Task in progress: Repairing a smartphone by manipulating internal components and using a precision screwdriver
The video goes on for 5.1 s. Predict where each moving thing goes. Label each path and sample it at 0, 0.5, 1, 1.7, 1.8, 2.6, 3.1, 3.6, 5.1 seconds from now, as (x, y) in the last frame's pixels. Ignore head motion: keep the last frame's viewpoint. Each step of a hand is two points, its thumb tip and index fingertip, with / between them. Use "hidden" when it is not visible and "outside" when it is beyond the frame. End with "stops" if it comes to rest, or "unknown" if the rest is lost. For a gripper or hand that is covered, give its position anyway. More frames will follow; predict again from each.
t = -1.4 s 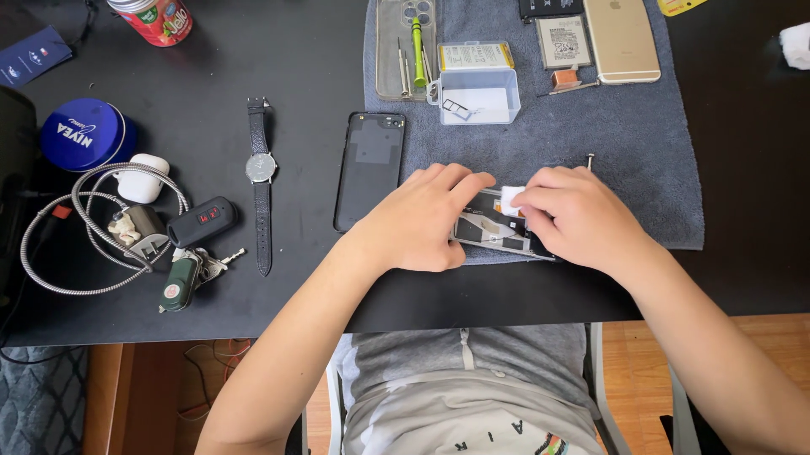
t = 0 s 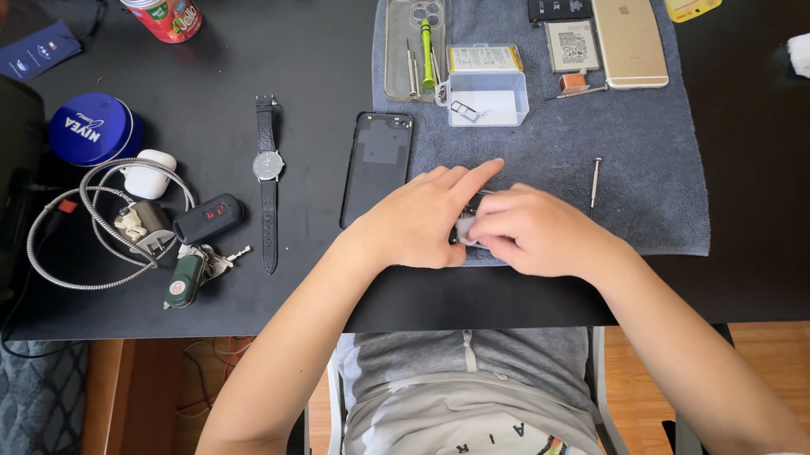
white cleaning wipe: (467, 229) (469, 230) (470, 222) (469, 225) (476, 216) (490, 230) (491, 229) (508, 229) (499, 198)
right hand: (480, 236)/(491, 249) (484, 237)/(488, 247) (486, 223)/(498, 237) (486, 227)/(494, 242) (493, 219)/(503, 233) (505, 237)/(515, 245) (510, 233)/(519, 245) (527, 232)/(517, 243) (515, 207)/(521, 216)

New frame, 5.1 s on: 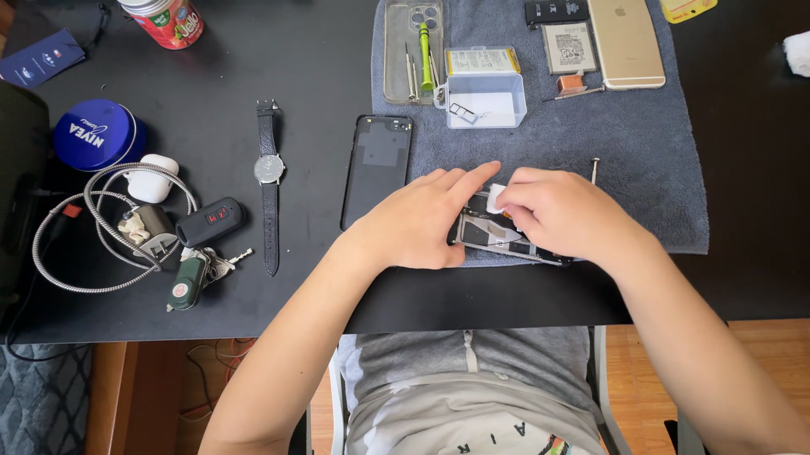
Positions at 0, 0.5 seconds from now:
white cleaning wipe: (497, 198) (464, 208)
right hand: (513, 207)/(519, 216) (483, 218)/(483, 228)

